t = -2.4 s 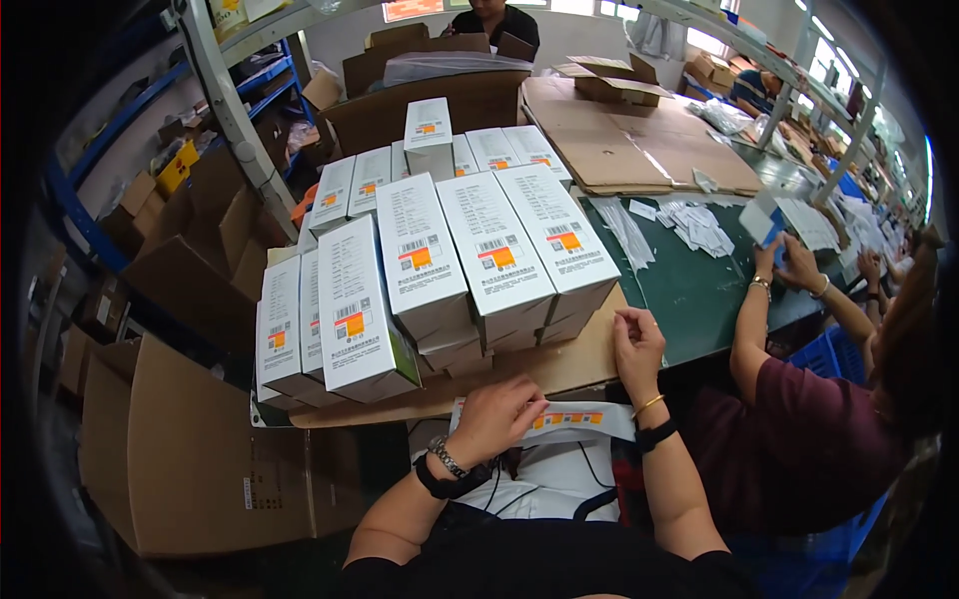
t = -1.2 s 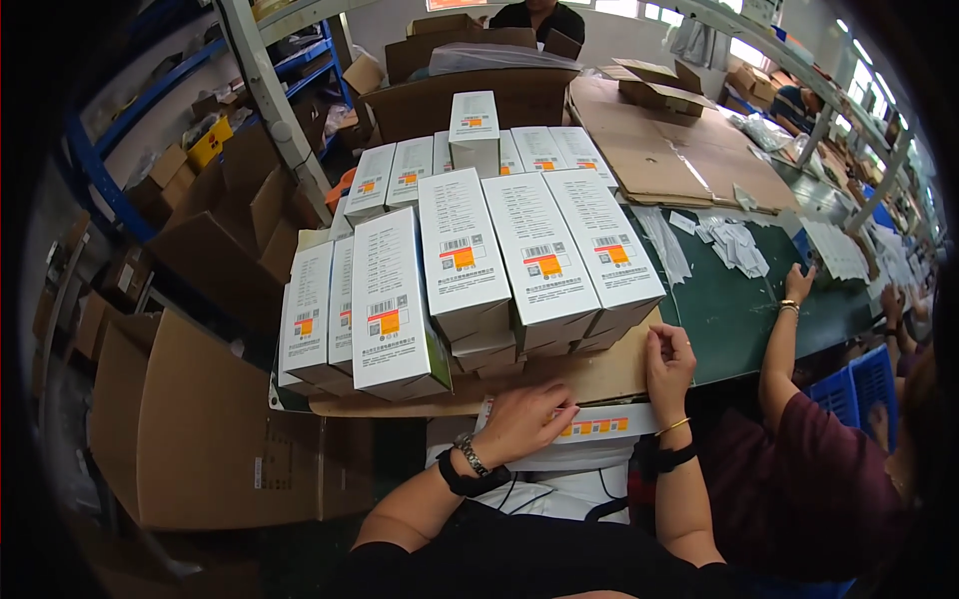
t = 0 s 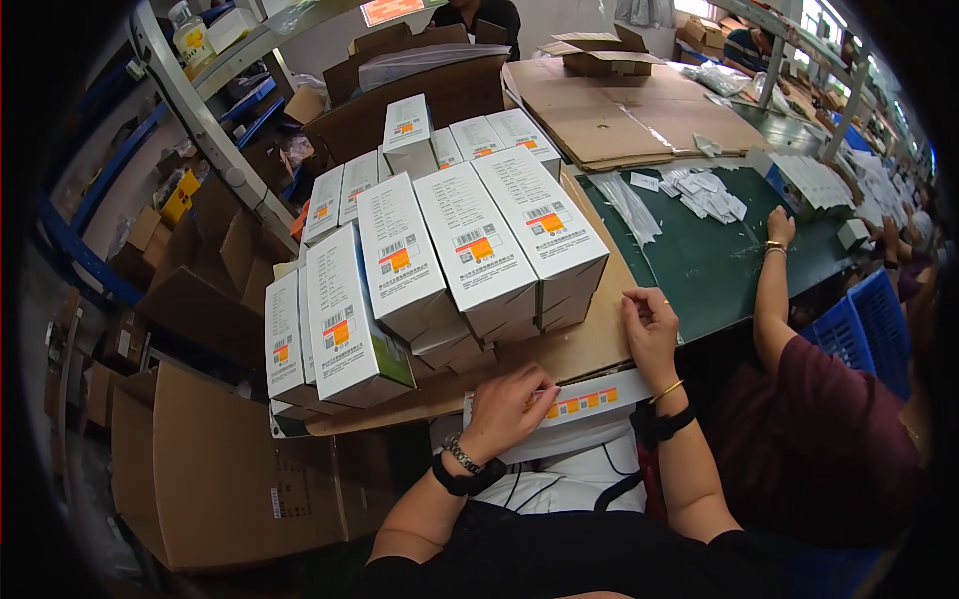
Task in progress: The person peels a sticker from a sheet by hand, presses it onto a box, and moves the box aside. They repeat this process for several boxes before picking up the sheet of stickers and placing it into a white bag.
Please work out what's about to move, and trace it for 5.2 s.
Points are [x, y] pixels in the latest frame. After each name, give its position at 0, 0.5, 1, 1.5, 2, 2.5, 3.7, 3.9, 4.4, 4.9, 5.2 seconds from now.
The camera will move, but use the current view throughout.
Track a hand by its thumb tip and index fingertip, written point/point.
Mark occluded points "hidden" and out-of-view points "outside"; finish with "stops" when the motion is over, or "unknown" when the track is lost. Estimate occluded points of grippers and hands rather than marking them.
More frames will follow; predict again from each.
white backing sheet with orange stickers: [578, 409] [578, 411] [578, 413] [579, 413] [568, 412] hidden [580, 414] [580, 413] [584, 430] stops
white product box: hidden hidden hidden hidden hidden hidden [600, 228] [602, 243] [616, 324] stops
left hand: [554, 390]/[545, 391] [554, 390]/[544, 391] [552, 393]/[544, 393] [551, 390]/[543, 391] [532, 381]/[528, 387] unknown

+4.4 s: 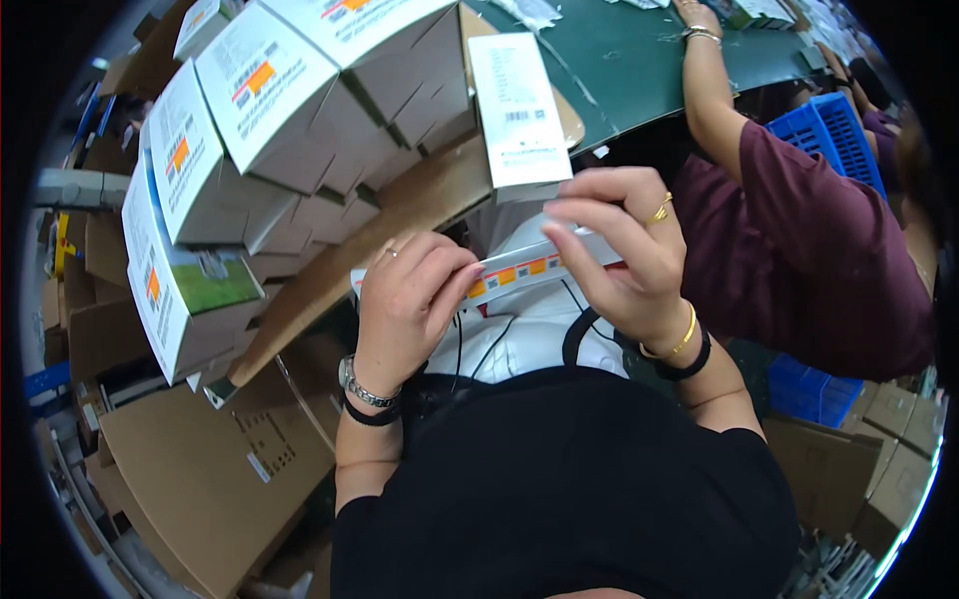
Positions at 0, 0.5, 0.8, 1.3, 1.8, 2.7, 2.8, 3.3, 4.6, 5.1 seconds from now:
white backing sheet with orange stickers: [517, 270] [510, 274] [517, 280] [514, 277] [531, 255] [552, 246] [553, 242] [553, 241] [541, 273] [522, 274]
white product box: [518, 114] [518, 114] [518, 114] [518, 114] [521, 118] [524, 117] [524, 115] [524, 114] [536, 112] [477, 44]
orange QR sticker: hidden hidden [498, 268] [504, 257] [554, 192] [530, 144] [530, 144] [530, 145] [555, 145] [485, 53]
left hand: [475, 269]/[468, 262] [475, 274]/[460, 261] [474, 275]/[462, 271] [492, 267]/[482, 258] [494, 239]/[498, 189] [512, 213]/[516, 183] [519, 213]/[518, 184] [520, 216]/[518, 184] [504, 227]/[510, 190] [497, 240]/[501, 222]
right hand: [552, 235]/[553, 189] [537, 269]/[524, 241] [543, 265]/[532, 241] [533, 261]/[528, 247] [575, 203]/[578, 191] [535, 140]/[544, 134] [534, 139]/[544, 134] [532, 143]/[544, 138] [536, 191]/[548, 112] [482, 93]/[481, 32]

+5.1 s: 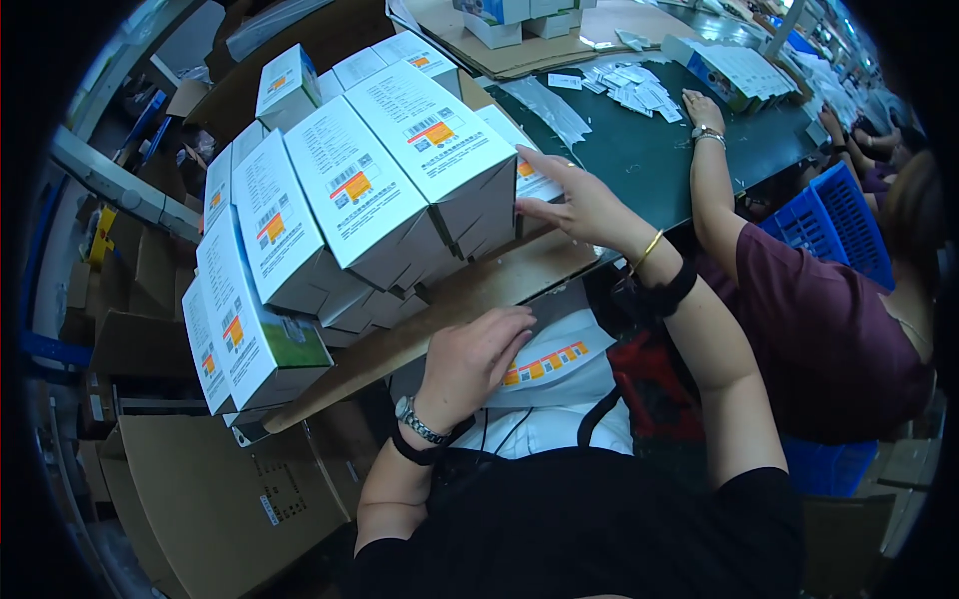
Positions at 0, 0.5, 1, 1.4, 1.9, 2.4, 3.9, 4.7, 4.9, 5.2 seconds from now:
left hand: [527, 338]/[531, 323] [513, 334]/[517, 319] [496, 314]/[494, 303] [501, 314]/[500, 305] [503, 315]/[502, 304] unknown
right hand: [521, 205]/[523, 146] [550, 277]/[555, 245] [553, 207]/[555, 210] [559, 209]/[562, 216] [560, 207]/[562, 213] [558, 209]/[562, 216] [557, 210]/[561, 214] [569, 208]/[566, 214] stops

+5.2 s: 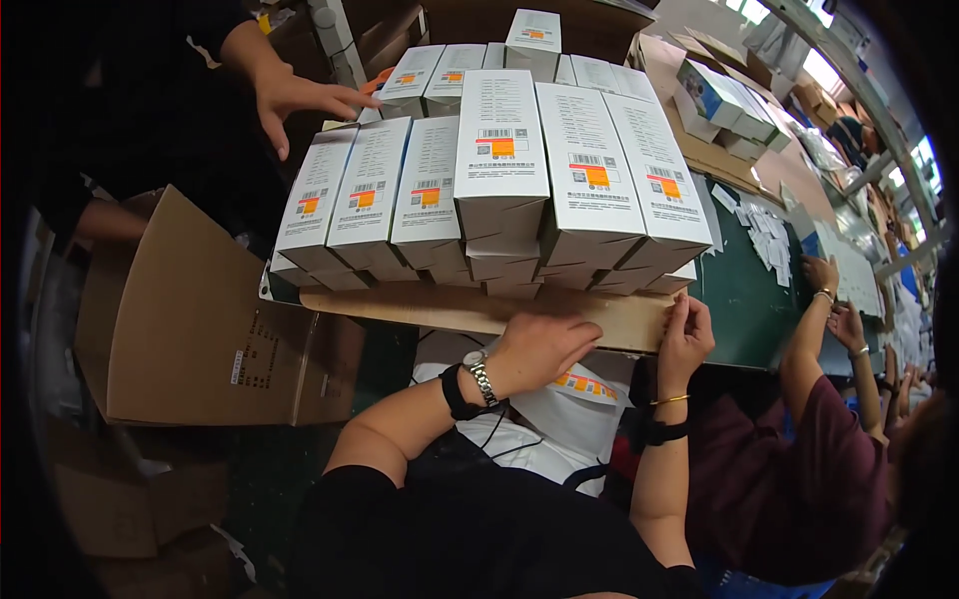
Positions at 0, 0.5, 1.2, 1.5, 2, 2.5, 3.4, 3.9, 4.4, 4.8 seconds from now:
white backing sheet with orange stickers: [574, 404] [569, 407] [571, 406] [571, 406] [573, 407] [571, 405] [455, 322] [480, 333] [484, 295] [474, 305]
bunch of three white product boxes: [589, 162] [589, 162] [589, 162] [589, 162] [589, 162] [589, 162] [589, 162] [579, 151] [480, 105] [486, 103]
left hand: [590, 348]/[593, 337] [590, 351]/[589, 339] [590, 352]/[590, 341] [590, 352]/[590, 341] [592, 352]/[592, 342] [590, 352]/[591, 341] [464, 148]/[448, 166] [481, 173]/[480, 155] [376, 157]/[367, 115] [379, 166]/[372, 125]

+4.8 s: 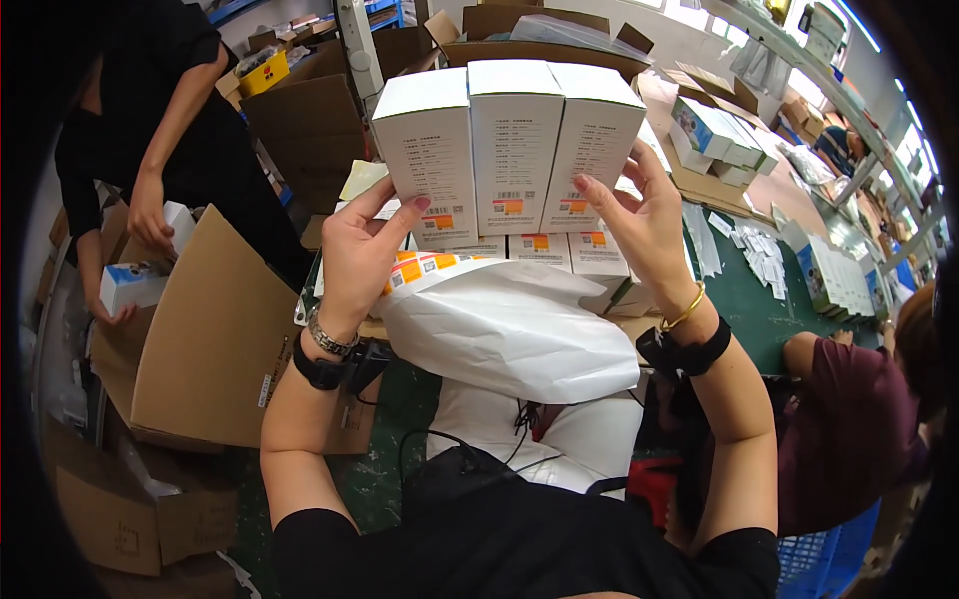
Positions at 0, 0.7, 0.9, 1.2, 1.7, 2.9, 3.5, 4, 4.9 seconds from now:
white backing sheet with orange stickers: [502, 325] [505, 345] [508, 344] [510, 349] [507, 355] [573, 421] [564, 416] [569, 423] [586, 419]
left hand: [420, 201]/[411, 165] [442, 219]/[427, 175] [440, 221]/[426, 178] [441, 233]/[424, 186] [433, 249]/[409, 198] [564, 356]/[566, 344] [568, 340]/[570, 336] stops
right hand: [579, 177]/[602, 132] [605, 219]/[632, 164] [605, 230]/[631, 173] [618, 242]/[644, 187] [704, 297]/[725, 279] [693, 303]/[697, 294] [694, 304]/[695, 298] [691, 303]/[692, 296] [692, 310]/[691, 305]

